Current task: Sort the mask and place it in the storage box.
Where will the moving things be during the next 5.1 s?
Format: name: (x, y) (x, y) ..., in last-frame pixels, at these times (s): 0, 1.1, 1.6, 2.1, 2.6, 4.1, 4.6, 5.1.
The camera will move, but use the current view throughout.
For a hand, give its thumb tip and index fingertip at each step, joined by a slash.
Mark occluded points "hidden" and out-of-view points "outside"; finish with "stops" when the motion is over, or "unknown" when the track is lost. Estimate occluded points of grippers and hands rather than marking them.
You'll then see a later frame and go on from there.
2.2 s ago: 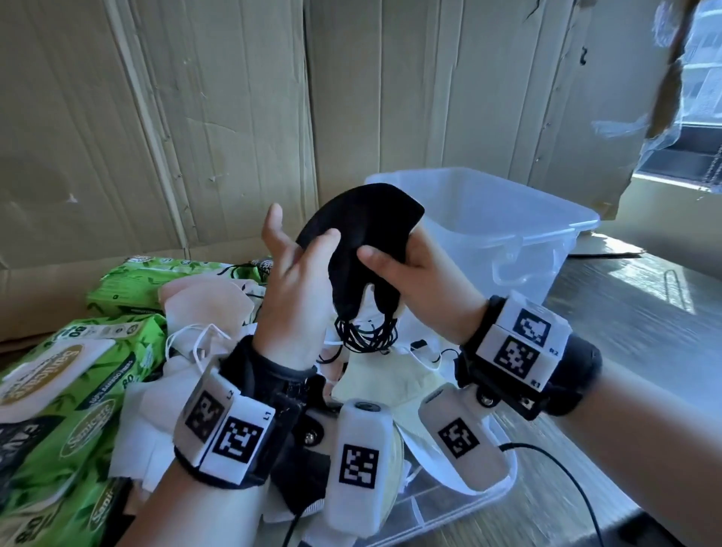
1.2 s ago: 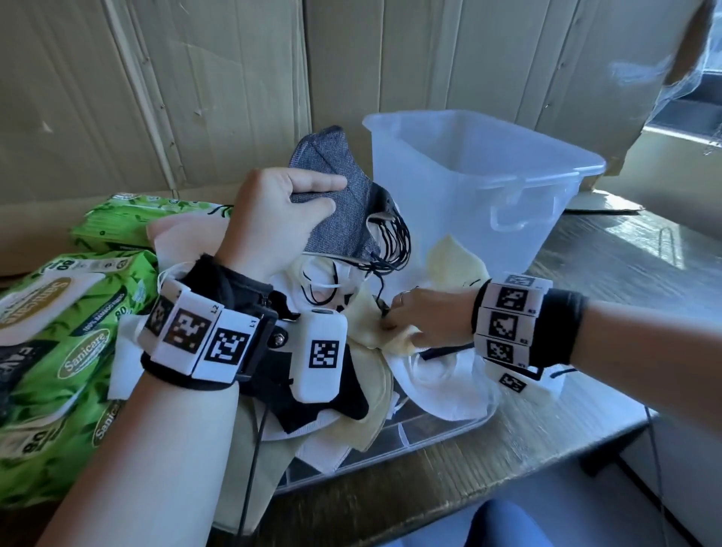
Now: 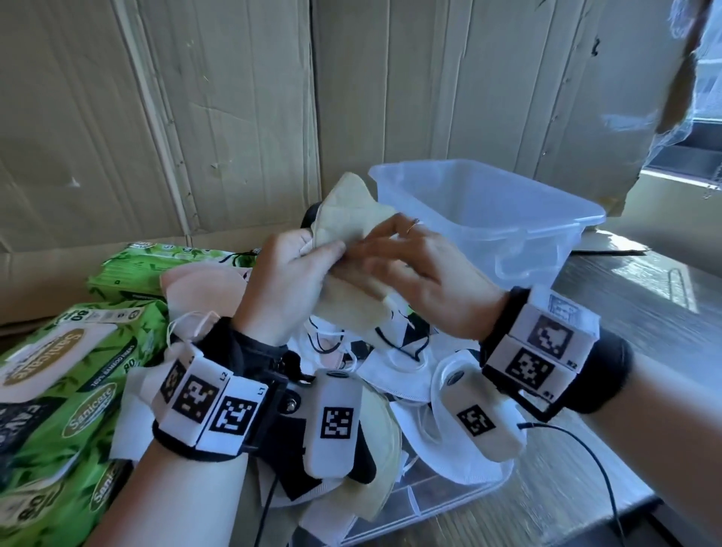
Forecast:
stack of folded face masks: (314, 217) (337, 207) (331, 217) (359, 206) (368, 238) (374, 234) (398, 223) (406, 218)
beige mask with black loops: (352, 295) (351, 268) (343, 281) (356, 277) (370, 306) (386, 302) hidden hidden
beige mask with black loops: (352, 226) (431, 222) (385, 263) (407, 295) (445, 311) (485, 232) (416, 303) (416, 315)
left hand: (355, 233)/(342, 266) (344, 259)/(365, 234) (391, 253)/(375, 252) (379, 271)/(382, 247) (410, 308)/(391, 287) (372, 264)/(391, 256) (399, 288)/(422, 277) (405, 285)/(427, 255)
right hand: (362, 257)/(346, 251) (457, 174)/(455, 168) (393, 297)/(385, 296) (387, 276)/(397, 239) (412, 288)/(399, 227) (484, 190)/(495, 207) (418, 260)/(409, 222) (423, 270)/(428, 253)

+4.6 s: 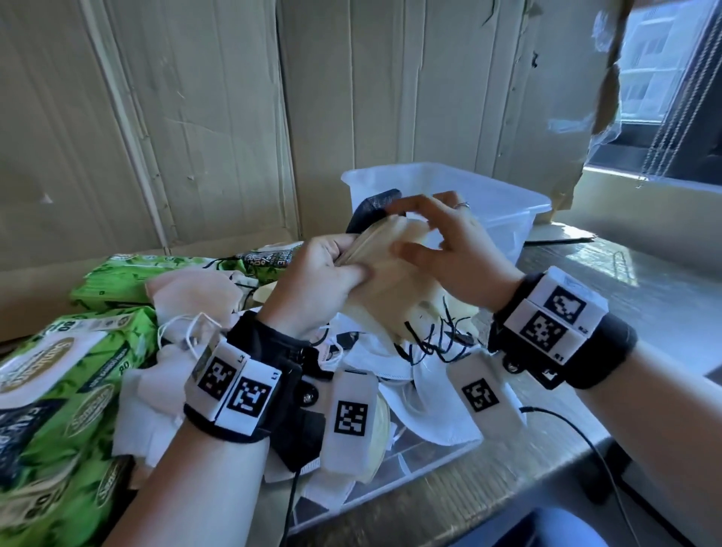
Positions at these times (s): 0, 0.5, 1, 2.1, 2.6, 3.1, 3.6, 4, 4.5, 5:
stack of folded face masks: (372, 214) (379, 208) (395, 275) (386, 258) (376, 255) (370, 261) (384, 271) (381, 232) (394, 261) (326, 235)
beige mask with black loops: (393, 280) (393, 285) (402, 297) (389, 258) (379, 258) (373, 263) (384, 273) (383, 232) (397, 263) (328, 236)
left hand: (377, 273)/(397, 260) (382, 268)/(399, 239) (395, 286)/(413, 221) (367, 247)/(386, 194) (371, 252)/(372, 237) (363, 245)/(368, 233) (373, 252)/(390, 231) (362, 219)/(312, 203) (372, 274)/(409, 257) (306, 239)/(323, 221)
right hand: (392, 248)/(382, 215) (397, 254)/(400, 238) (394, 266)/(415, 234) (414, 292)/(402, 231) (411, 264)/(404, 251) (399, 271)/(422, 295) (383, 273)/(377, 249) (392, 251)/(383, 215) (417, 272)/(411, 219) (428, 333)/(405, 320)

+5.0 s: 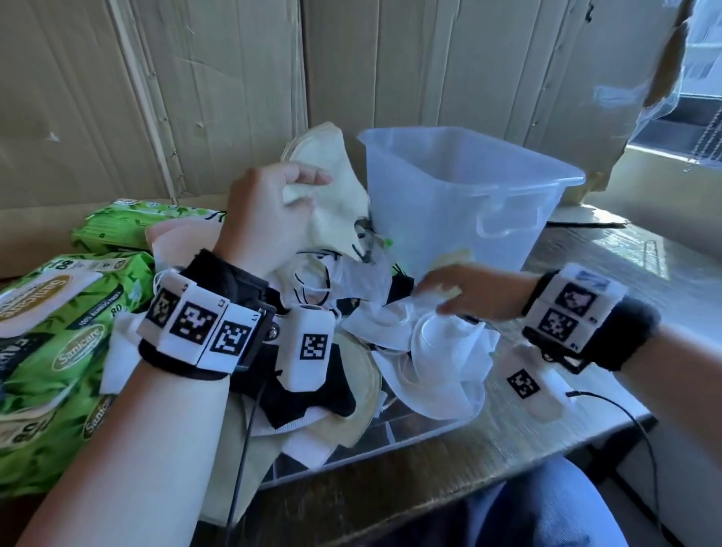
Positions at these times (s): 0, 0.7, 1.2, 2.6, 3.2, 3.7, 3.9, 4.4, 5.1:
stack of folded face masks: (329, 189) (323, 193) (320, 188) hidden hidden (384, 176) (392, 179) (364, 178) (348, 179)
white face mask: (381, 323) (375, 267) (352, 179) (377, 173) (374, 186) (372, 173) (374, 181) (379, 172) (371, 174)
white face mask: (446, 344) (419, 292) (373, 252) (398, 256) (420, 221) (405, 223) (413, 222) (416, 231) (403, 236)
black face mask: (397, 291) (414, 284) (430, 276) (410, 318) (404, 316) (399, 303) (401, 304) (412, 300) (403, 300)
left hand: (307, 192)/(328, 174) (298, 189)/(318, 183) (378, 179)/(349, 223) (380, 238)/(383, 208) (413, 237)/(402, 231) (389, 234)/(366, 189) (387, 233)/(391, 204) (379, 237)/(394, 195) (380, 240)/(379, 200)
right hand: (431, 305)/(409, 291) (420, 273)/(417, 255) (379, 245)/(399, 227) (395, 234)/(410, 211) (417, 186)/(416, 146) (412, 188)/(413, 178) (421, 186)/(430, 179) (404, 201)/(401, 189) (405, 200)/(405, 192)

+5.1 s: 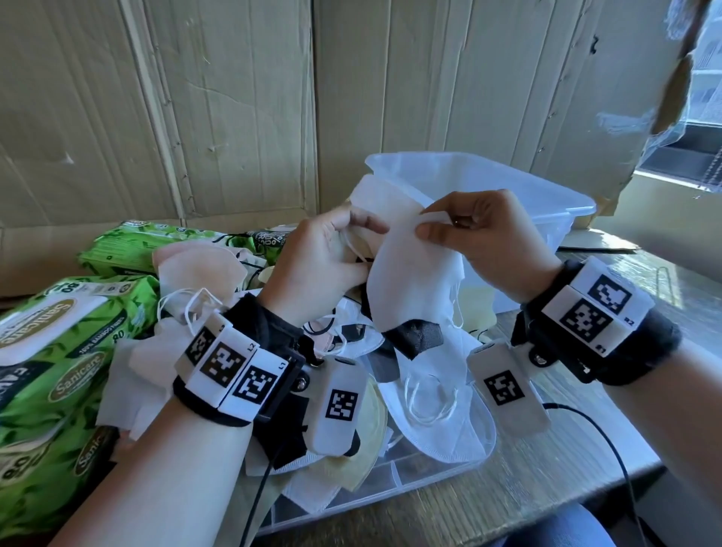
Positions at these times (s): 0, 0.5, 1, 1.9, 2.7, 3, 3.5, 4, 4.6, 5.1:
stack of folded face masks: (356, 208) (345, 208) (344, 210) (360, 220) (360, 213) (336, 211) (379, 206) (385, 207) (353, 194) (377, 190)
beige mask with black loops: hidden (346, 208) (347, 210) (364, 220) (362, 215) (338, 211) (381, 206) (387, 207) (355, 194) (380, 190)
white face mask: (381, 209) (405, 191) (397, 195) (406, 217) (465, 173) (474, 162) (415, 308) (389, 299) (376, 267) (362, 286)
white face mask: (413, 273) (435, 247) (435, 251) (434, 265) (451, 236) (468, 240) (443, 319) (450, 328) (475, 233) (386, 292)
black face mask: (411, 333) (388, 292) (397, 296) (394, 318) (399, 294) (371, 280) (385, 296) (399, 297) (414, 299) (422, 306)
left hand: (388, 270)/(388, 230) (359, 248)/(368, 237) (374, 250)/(369, 238) (367, 274)/(385, 261) (369, 256)/(370, 242) (336, 244)/(354, 236) (410, 249)/(400, 243) (399, 212)/(370, 272) (347, 242)/(379, 235) (386, 221)/(388, 248)
right hand: (413, 230)/(414, 223) (441, 204)/(442, 205) (447, 215)/(445, 213) (437, 232)/(434, 224) (472, 198)/(469, 190) (483, 201)/(479, 193) (420, 267)/(419, 277) (417, 275)/(418, 281) (515, 184)/(507, 157) (401, 229)/(377, 223)

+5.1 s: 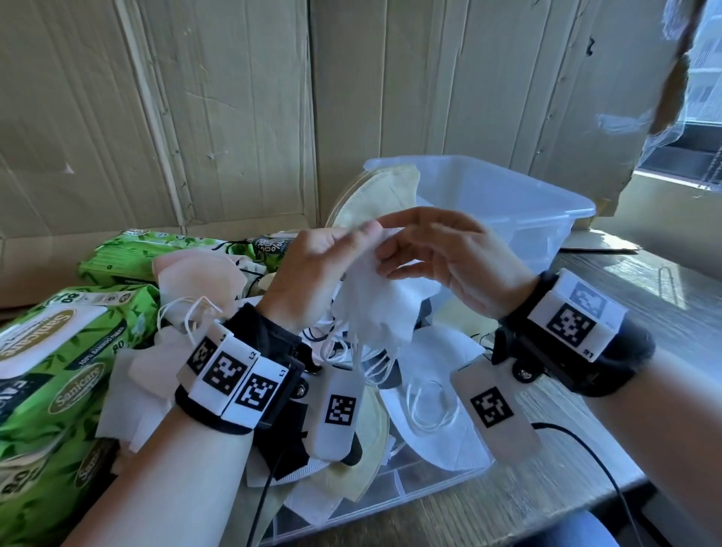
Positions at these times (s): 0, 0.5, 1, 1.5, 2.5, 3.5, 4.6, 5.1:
stack of folded face masks: (375, 197) (381, 193) (377, 188) (350, 184) (365, 190) (361, 177) (386, 185) (383, 209)
beige mask with black loops: (378, 197) (384, 193) (382, 188) (352, 184) (368, 190) (364, 175) (390, 185) (389, 201)
white face mask: (361, 293) (375, 235) hidden hidden hidden hidden hidden hidden
white face mask: (386, 299) (398, 277) (392, 279) (393, 258) (368, 278) (388, 226) (375, 215) hidden
black face mask: (422, 312) (432, 317) (432, 318) (428, 307) (413, 276) (394, 275) (404, 271) (405, 280)
left hand: (384, 228)/(387, 255) (390, 248)/(399, 251) (382, 253)/(378, 187) (362, 223)/(370, 220) (376, 228)/(389, 223) (379, 217)/(381, 198) (390, 246)/(403, 218) (390, 258)/(383, 190)
right hand: (400, 235)/(376, 230) (402, 242)/(422, 240) (392, 257)/(411, 242) (404, 316)/(407, 295) (399, 243)/(384, 219) (428, 251)/(410, 247) (403, 209)/(418, 214) (404, 259)/(404, 210)

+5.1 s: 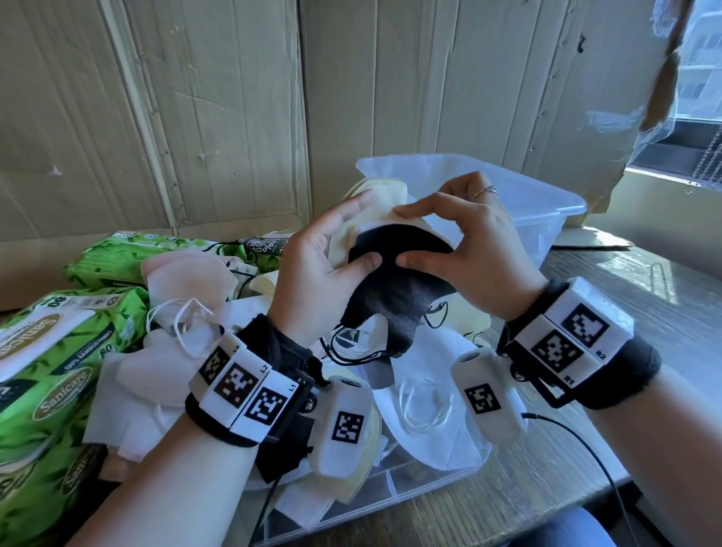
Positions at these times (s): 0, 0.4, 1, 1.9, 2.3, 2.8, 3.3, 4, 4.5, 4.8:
stack of folded face masks: (372, 209) (386, 234) (425, 282) (418, 267) (396, 255) (364, 240) (359, 236) (364, 240) (364, 254) (357, 265)
black face mask: (395, 280) (408, 263) (425, 274) (418, 259) (399, 249) (369, 234) (362, 230) (366, 235) (366, 250) (360, 256)
white folded mask with white loops: (426, 400) (426, 400) (426, 400) (426, 400) (426, 400) (426, 400) (422, 416) (408, 443) (419, 420) hidden
pale yellow mask with black loops: (463, 316) (463, 316) (463, 316) (463, 316) (463, 316) (463, 316) (463, 316) (419, 378) (395, 346) (375, 318)
left hand: (380, 257)/(371, 190) (379, 247)/(367, 194) (413, 278)/(425, 246) (405, 259)/(363, 188) (380, 265)/(400, 243) (352, 244)/(365, 228) (344, 238)/(354, 220) (348, 240)/(362, 220) (346, 251)/(365, 243) (372, 212)/(396, 244)
right hand: (394, 258)/(394, 209) (415, 265)/(415, 249) (432, 268)/(472, 201) (420, 264)/(409, 244) (436, 304)/(435, 245) (434, 335)/(425, 309) (429, 360)/(403, 342) (411, 472)/(417, 433) (446, 405)/(416, 397) (457, 299)/(449, 273)

